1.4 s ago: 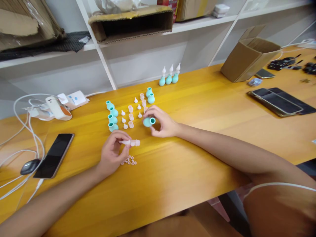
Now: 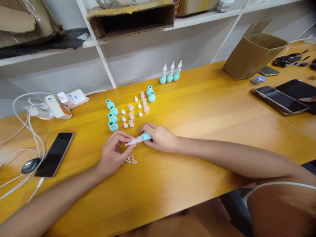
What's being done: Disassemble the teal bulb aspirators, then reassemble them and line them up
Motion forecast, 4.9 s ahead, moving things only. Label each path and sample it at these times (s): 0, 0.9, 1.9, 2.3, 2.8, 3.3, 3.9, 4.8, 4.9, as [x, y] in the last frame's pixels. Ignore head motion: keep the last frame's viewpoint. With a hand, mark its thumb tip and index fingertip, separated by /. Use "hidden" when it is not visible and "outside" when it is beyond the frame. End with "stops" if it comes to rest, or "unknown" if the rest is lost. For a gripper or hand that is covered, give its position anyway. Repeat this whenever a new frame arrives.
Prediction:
teal bulb: [147, 136] [146, 138] [148, 141] [148, 142] [140, 139] [136, 144] [154, 90] [154, 83] [153, 83]
clear nozzle assembly with white tip: [135, 141] [136, 141] [137, 145] [136, 146] [130, 146] [124, 147] [151, 70] [152, 72] [152, 73]
left hand: [134, 144]/[131, 143] [136, 145]/[129, 148] [135, 151]/[129, 156] [135, 151]/[128, 154] [132, 150]/[125, 150] [127, 147]/[119, 150] [122, 149]/[129, 147] [129, 149]/[134, 154] [129, 149]/[134, 154]
right hand: [144, 139]/[141, 133] [148, 133]/[141, 131] [144, 140]/[138, 136] [143, 141]/[138, 139] [136, 147]/[136, 132] [140, 161]/[138, 149] [158, 103]/[147, 95] [157, 90]/[150, 82] [157, 90]/[150, 82]

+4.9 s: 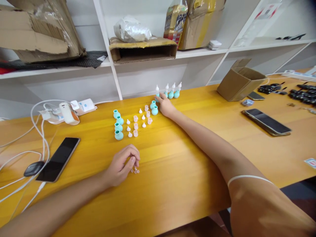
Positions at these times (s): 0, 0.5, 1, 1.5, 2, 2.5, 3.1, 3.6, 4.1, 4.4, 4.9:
white cone tip: [144, 125] [144, 125] [144, 125] [144, 125] [144, 125] [144, 125] [145, 127] [149, 146] [147, 148] [146, 149] [145, 152]
left hand: [135, 156]/[138, 161] [135, 156]/[139, 161] [137, 158]/[140, 163] [138, 157]/[140, 163] [138, 158]/[140, 164] [137, 158]/[139, 163] [132, 159]/[137, 158] [135, 167]/[140, 165] [135, 166]/[140, 165] [139, 165]/[141, 164] [139, 158]/[139, 156]
right hand: [160, 104]/[154, 96] [158, 104]/[155, 97] [159, 104]/[156, 98] [159, 103]/[155, 97] [164, 97]/[158, 93] [149, 107]/[144, 106] [147, 124]/[147, 125] [149, 149]/[150, 148] [142, 145]/[149, 147] [142, 144]/[149, 147] [140, 143]/[149, 155]

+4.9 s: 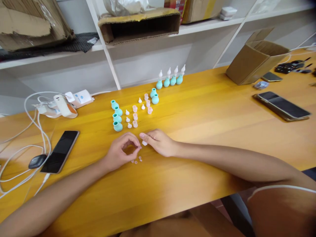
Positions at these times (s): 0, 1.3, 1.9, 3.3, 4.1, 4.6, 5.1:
white cone tip: [145, 143] [142, 150] [143, 152] [139, 143] stops
clear plastic cup connector: [150, 111] [150, 111] [150, 111] [151, 113] [151, 119] [150, 123] [150, 124]
left hand: [139, 149]/[138, 148] [142, 156]/[137, 152] [142, 155]/[138, 152] [136, 152]/[139, 152] [141, 156]/[142, 157] [141, 150]/[143, 150] [142, 152]/[141, 150]
right hand: [139, 135]/[150, 146] [140, 142]/[145, 155] [139, 145]/[145, 156] [151, 116]/[148, 113] [155, 125]/[147, 120] [152, 127]/[151, 123] [152, 128]/[151, 124]

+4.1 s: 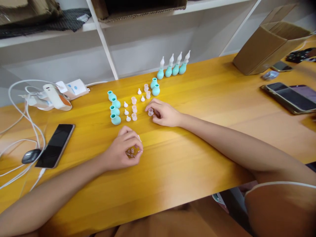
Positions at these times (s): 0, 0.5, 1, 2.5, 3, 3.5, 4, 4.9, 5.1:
clear plastic cup connector: [151, 112] [149, 115] [150, 116] [146, 139] [147, 142] [148, 145] [150, 146] [150, 149] [150, 149]
small clear valve ring: hidden [140, 144] [140, 144] [142, 142] [143, 144] [145, 148] [146, 151] stops
left hand: [140, 151]/[141, 152] [140, 144]/[142, 144] [141, 146]/[140, 144] [141, 145]/[140, 142] [144, 148]/[141, 146] [146, 151]/[143, 149] [146, 153]/[144, 152] stops
right hand: [154, 118]/[147, 113] [152, 120]/[150, 116] [151, 121]/[151, 117] [143, 149]/[147, 142] [146, 151]/[148, 143] [147, 153]/[149, 147] [150, 155]/[152, 149] [150, 155]/[152, 152] [150, 155]/[152, 152]

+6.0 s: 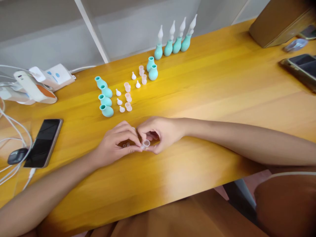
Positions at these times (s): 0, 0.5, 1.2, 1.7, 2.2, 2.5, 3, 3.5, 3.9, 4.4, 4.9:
clear plastic cup connector: [146, 144] [146, 144] [147, 140] [139, 142] [120, 135] [112, 133] [114, 132] [118, 134] [122, 134] [126, 134] [128, 131]
small clear valve ring: [143, 147] [142, 147] [143, 143] [136, 143] [116, 135] [108, 135] [110, 136] [114, 137] hidden hidden hidden
left hand: [143, 149]/[141, 147] [143, 149]/[141, 146] [131, 137]/[133, 140] [141, 149]/[140, 138] [125, 137]/[119, 133] [120, 132]/[109, 131] [121, 132]/[110, 132] [123, 133]/[114, 133] [123, 133]/[120, 133] [127, 135]/[125, 135] [131, 133]/[130, 130]
right hand: [147, 151]/[150, 146] [147, 151]/[151, 145] [146, 150]/[150, 141] [140, 153]/[146, 140] [144, 100]/[154, 113] [142, 107]/[141, 108] [137, 134]/[130, 131] [135, 139]/[131, 128] [132, 141]/[136, 129] [135, 146]/[139, 129] [135, 141]/[141, 127]

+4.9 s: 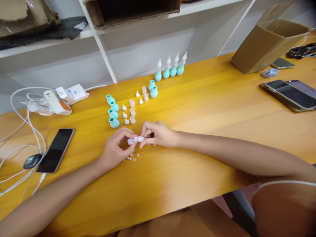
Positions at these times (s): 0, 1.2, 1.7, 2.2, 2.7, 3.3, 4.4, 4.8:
white cone tip: [141, 139] [141, 139] [142, 142] [142, 144] [141, 145] [145, 130] [143, 128] [143, 126]
clear plastic cup connector: [133, 140] [133, 139] [134, 142] [135, 144] [135, 145] [137, 130] [136, 128] [136, 126]
teal bulb: [114, 123] [114, 123] [114, 123] [114, 123] [114, 123] [114, 123] [114, 123] [121, 134]
left hand: [135, 143]/[135, 140] [138, 143]/[137, 138] [139, 146]/[139, 141] [140, 148]/[139, 144] [141, 150]/[140, 146] [138, 151]/[140, 141] [116, 124]/[110, 119] [125, 134]/[121, 127]
right hand: [139, 149]/[144, 137] [141, 145]/[145, 140] [142, 147]/[148, 144] [142, 149]/[146, 146] [142, 150]/[145, 146] [143, 136]/[148, 129] [141, 131]/[147, 125] [142, 129]/[148, 123]

